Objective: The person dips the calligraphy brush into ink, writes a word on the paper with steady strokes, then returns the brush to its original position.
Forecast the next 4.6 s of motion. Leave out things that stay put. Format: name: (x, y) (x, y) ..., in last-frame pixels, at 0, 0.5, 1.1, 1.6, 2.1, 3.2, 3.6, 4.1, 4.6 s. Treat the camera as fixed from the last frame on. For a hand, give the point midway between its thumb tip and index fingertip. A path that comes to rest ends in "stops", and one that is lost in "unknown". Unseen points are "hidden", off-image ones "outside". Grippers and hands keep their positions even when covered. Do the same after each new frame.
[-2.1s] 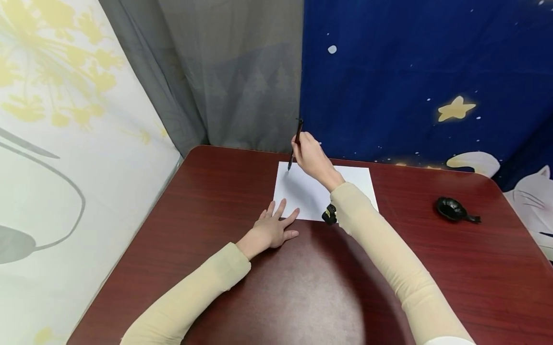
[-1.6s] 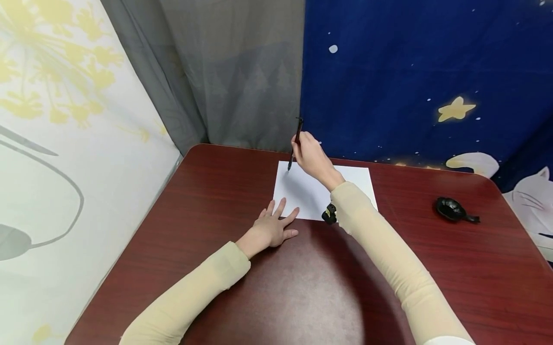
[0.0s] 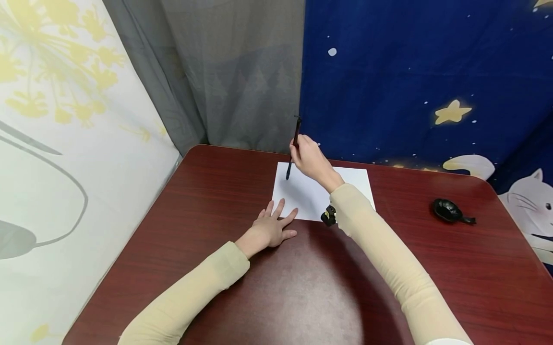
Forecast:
black calligraphy brush: (294, 149) (292, 150) (291, 143) (299, 139) (297, 144) (298, 147) stops
right hand: (286, 147) (284, 148) (283, 140) (291, 136) (290, 142) (291, 145) stops

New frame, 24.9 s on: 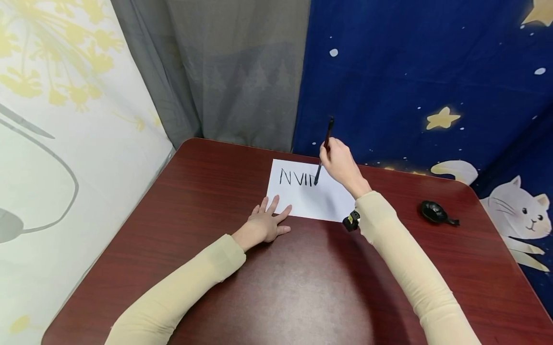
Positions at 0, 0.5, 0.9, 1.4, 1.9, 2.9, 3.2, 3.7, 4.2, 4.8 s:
black calligraphy brush: (325, 150) (323, 151) (327, 147) (337, 144) (337, 147) (336, 150) (336, 150) (335, 153) (339, 149) (345, 145)
right hand: (317, 148) (315, 149) (320, 143) (330, 142) (331, 145) (329, 148) (330, 148) (329, 150) (333, 145) (339, 143)

